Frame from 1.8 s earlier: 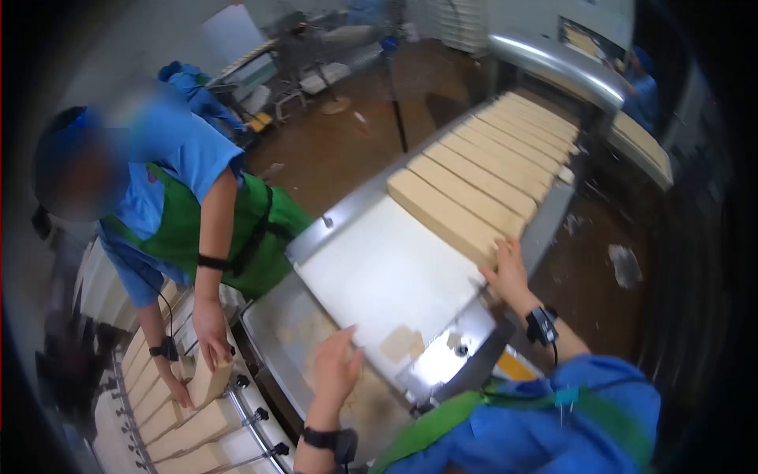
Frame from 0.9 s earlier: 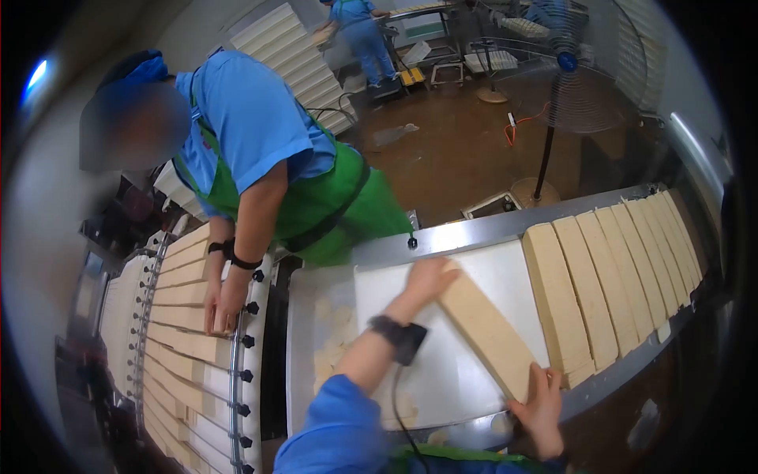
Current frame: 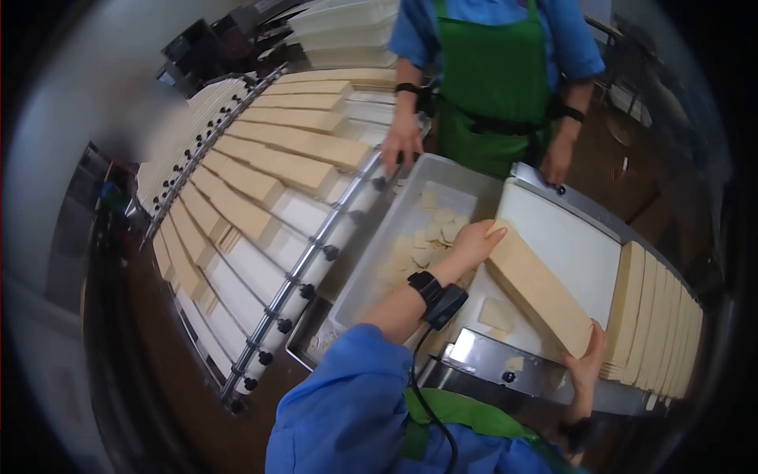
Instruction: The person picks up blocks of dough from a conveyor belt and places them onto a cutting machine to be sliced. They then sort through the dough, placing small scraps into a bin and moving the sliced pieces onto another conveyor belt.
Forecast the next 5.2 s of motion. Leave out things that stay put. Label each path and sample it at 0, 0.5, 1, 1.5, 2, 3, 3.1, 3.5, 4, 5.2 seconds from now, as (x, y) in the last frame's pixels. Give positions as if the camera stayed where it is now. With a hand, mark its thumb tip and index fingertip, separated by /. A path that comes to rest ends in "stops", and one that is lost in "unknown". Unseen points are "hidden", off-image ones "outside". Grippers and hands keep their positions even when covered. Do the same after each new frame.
long dough block: (539, 288) (221, 309) (195, 344) (176, 329) (171, 315) (177, 310) (177, 310) (175, 307) (171, 302) (176, 298)
small dough scrap: hidden hidden hidden hidden hidden (199, 341) (199, 336) hidden hidden (200, 307)
left hand: (504, 230)/(494, 225) (173, 261)/(184, 261) (179, 294)/(188, 298) (173, 282)/(170, 275) (176, 279)/(166, 256) (208, 351)/(189, 319) (208, 351)/(189, 319) (204, 342)/(190, 317) (201, 337)/(191, 314) (206, 332)/(189, 306)
right hand: (566, 352)/(592, 320) (268, 378)/(257, 320) (213, 392)/(207, 356) (207, 375)/(203, 345) (199, 358)/(196, 332) (207, 336)/(202, 331) (209, 335)/(204, 330) (201, 335)/(199, 332) (210, 348)/(212, 346) (212, 312)/(213, 309)

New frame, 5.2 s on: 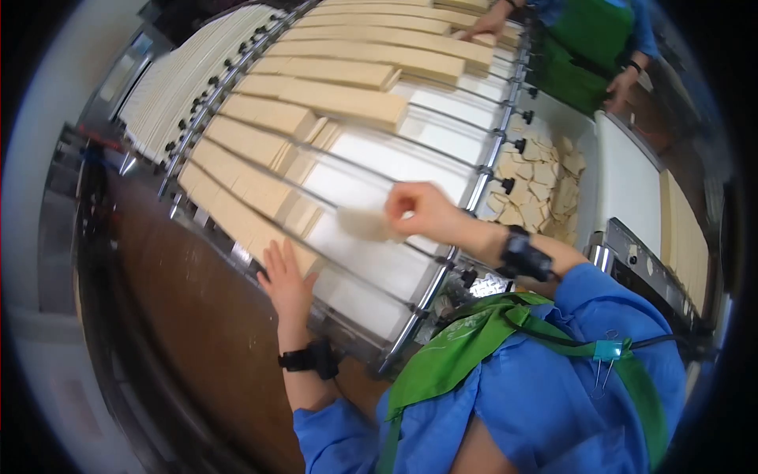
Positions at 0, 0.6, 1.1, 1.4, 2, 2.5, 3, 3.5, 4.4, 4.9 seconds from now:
long dough block: (673, 231) (673, 231) (677, 211) (669, 210) (656, 189) (647, 189) (545, 148) (441, 122) (363, 127) (380, 109)
left hand: (313, 279)/(286, 243) (472, 184)/(475, 141) (662, 196)/(669, 182) (665, 177)/(664, 166) (610, 138)/(609, 123) (622, 147)/(610, 142) (408, 99)/(416, 109) (328, 124)/(320, 109) (294, 112)/(266, 95) (426, 194)/(415, 139)
right hand: (395, 224)/(396, 218) (643, 223)/(645, 219) (662, 252)/(673, 251) (662, 248)/(675, 246) (663, 246)/(672, 222) (653, 243)/(663, 220) (604, 221)/(592, 163) (531, 210)/(509, 153) (432, 169)/(416, 139) (449, 171)/(450, 162)

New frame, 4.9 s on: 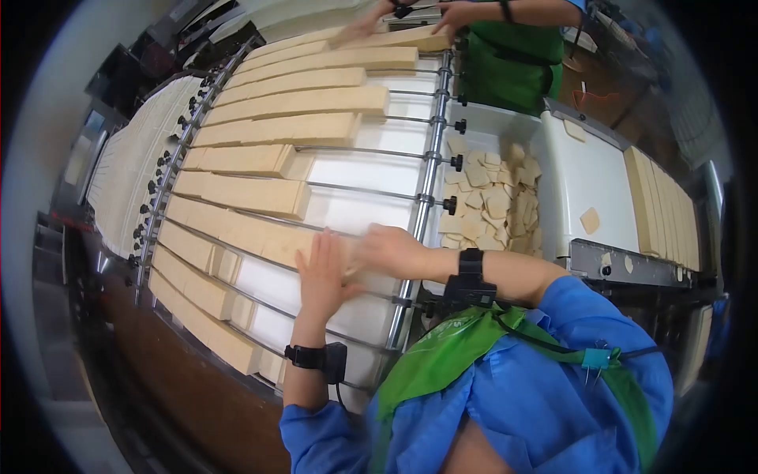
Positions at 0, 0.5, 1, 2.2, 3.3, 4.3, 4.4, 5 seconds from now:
long dough block: (278, 243) (288, 215) hidden hidden hidden hidden hidden hidden
long dough block: (642, 204) (642, 204) (616, 197) (580, 210) (335, 297) (260, 277) (256, 277) (253, 278)
left hand: (359, 284)/(335, 235) (404, 233)/(391, 190) (622, 194)/(632, 176) (579, 157)/(566, 153) (241, 265)/(238, 267) (203, 264)/(173, 252) (222, 281)/(187, 261) (315, 310)/(283, 275)
right hand: (373, 264)/(371, 257) (583, 211)/(589, 198) (638, 244)/(651, 240) (629, 245)/(637, 215) (400, 346)/(374, 313) (317, 302)/(289, 289) (311, 303)/(290, 287) (340, 292)/(338, 281)

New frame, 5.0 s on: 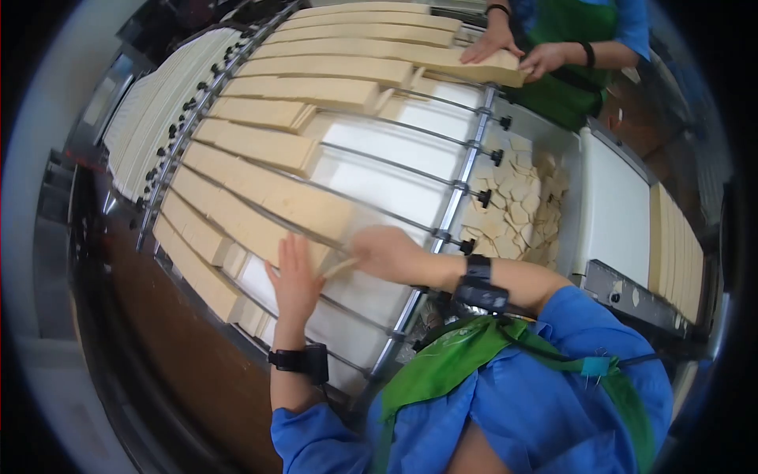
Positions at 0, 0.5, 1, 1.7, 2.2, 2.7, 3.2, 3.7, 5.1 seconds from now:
long dough block: (657, 239) (657, 239) (638, 232) (614, 230) (603, 220) (458, 183) (384, 182) (397, 168) (449, 156)
left hand: (326, 280)/(300, 238) (520, 215)/(527, 179) (659, 194)/(663, 177) (593, 172)/(587, 166) (588, 169)/(575, 164) (353, 143)/(363, 153) (360, 172)/(342, 147) (439, 214)/(452, 171) (479, 195)/(481, 155)
right hand: (360, 266)/(360, 254) (633, 249)/(643, 241) (648, 279)/(662, 276) (649, 275)/(658, 246) (633, 271)/(644, 238) (536, 227)/(539, 167) (457, 197)/(450, 161) (542, 202)/(550, 196) (616, 265)/(623, 243)

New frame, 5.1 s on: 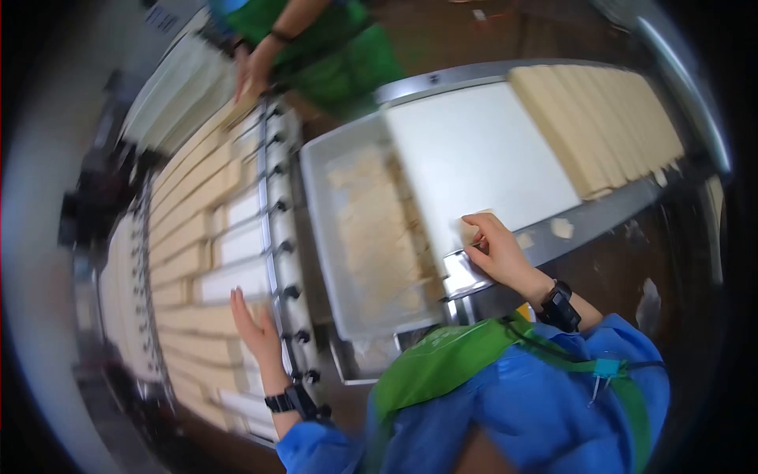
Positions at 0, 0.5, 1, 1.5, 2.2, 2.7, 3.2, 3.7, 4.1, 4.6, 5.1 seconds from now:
long dough block: (554, 133) (544, 135) (519, 146) (491, 183) (287, 254) (238, 280) (225, 282) (206, 286) (189, 290) hidden hidden
long dough block: hidden (581, 126) (581, 126) (581, 126) (581, 126) (581, 126) (581, 126) (581, 126) (581, 126) (581, 126) (534, 145)
left hand: (263, 312)/(239, 292) (520, 128)/(524, 95) (486, 87)/(481, 81) (416, 159)/(403, 152) (206, 264)/(220, 262) (193, 289)/(191, 289) (186, 295)/(169, 289) (220, 292)/(193, 269) (245, 289)/(216, 264) (439, 184)/(446, 149) (524, 74)/(513, 55)
right hand: (469, 251)/(464, 220) (572, 198)/(593, 177) (567, 193)/(580, 159) (560, 206)/(558, 158) (324, 277)/(299, 225) (250, 299)/(230, 263) (245, 291)/(223, 270) (237, 270)/(225, 263) (274, 251)/(274, 239) (569, 197)/(587, 181) (572, 190)/(593, 168)

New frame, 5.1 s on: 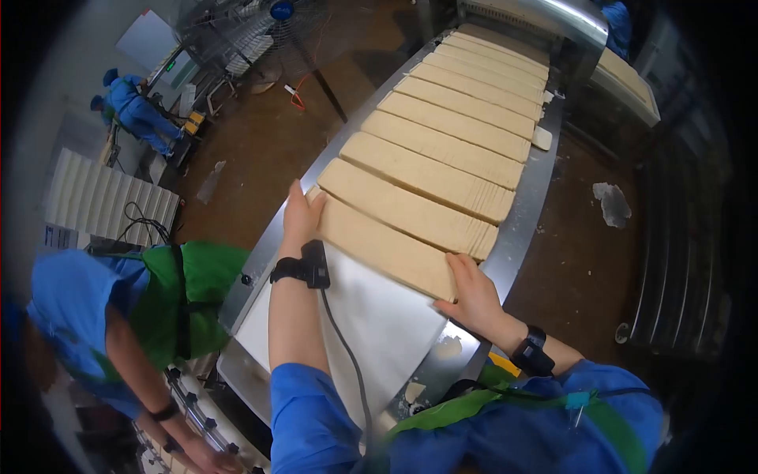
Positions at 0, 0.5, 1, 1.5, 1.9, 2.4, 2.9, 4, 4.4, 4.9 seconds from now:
long dough block: (385, 246) (359, 331) (355, 335) outside outside outside outside outside hidden hidden
left hand: (319, 194)/(297, 179) (272, 355)/(270, 345) (268, 389)/(269, 381) outside outside outside outside outside outside (352, 309)/(334, 278)
right hand: (439, 304)/(451, 257) (432, 319)/(402, 283) (416, 346)/(385, 310) outside outside outside outside outside (365, 452)/(359, 437) (443, 306)/(454, 268)

